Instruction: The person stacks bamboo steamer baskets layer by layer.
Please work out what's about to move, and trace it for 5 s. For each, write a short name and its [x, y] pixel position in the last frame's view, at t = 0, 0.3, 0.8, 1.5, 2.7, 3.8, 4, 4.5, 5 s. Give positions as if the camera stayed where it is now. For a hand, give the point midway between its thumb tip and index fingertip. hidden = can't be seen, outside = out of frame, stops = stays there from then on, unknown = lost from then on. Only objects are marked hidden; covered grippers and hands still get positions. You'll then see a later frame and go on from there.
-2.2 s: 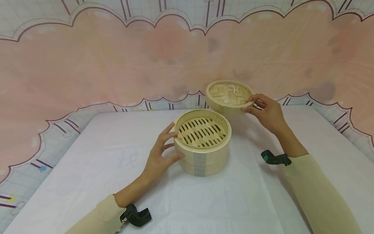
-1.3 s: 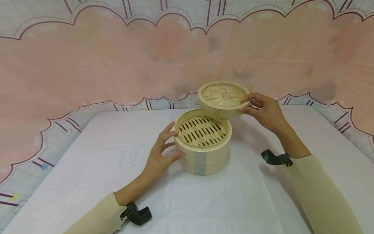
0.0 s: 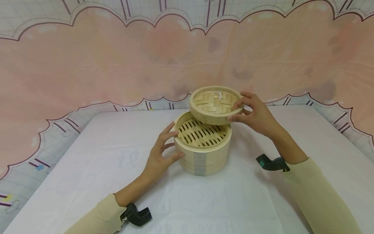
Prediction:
round woven bamboo steamer lid: [216, 103] [213, 104] [208, 108] [205, 111] [203, 119] stops
right hand: [228, 115] [226, 116] [224, 119] [225, 119] [224, 128] [222, 131] [223, 132] [226, 128] [227, 125]

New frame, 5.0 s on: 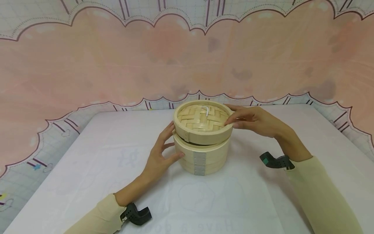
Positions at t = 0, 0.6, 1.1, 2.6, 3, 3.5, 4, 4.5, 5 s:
left hand: [175, 140] [174, 141] [173, 142] [169, 133] [171, 133] [173, 135] [175, 138] [177, 139] [178, 141]
right hand: [227, 125] [225, 127] [225, 131] [224, 134] [224, 132] [224, 131] [223, 133] stops

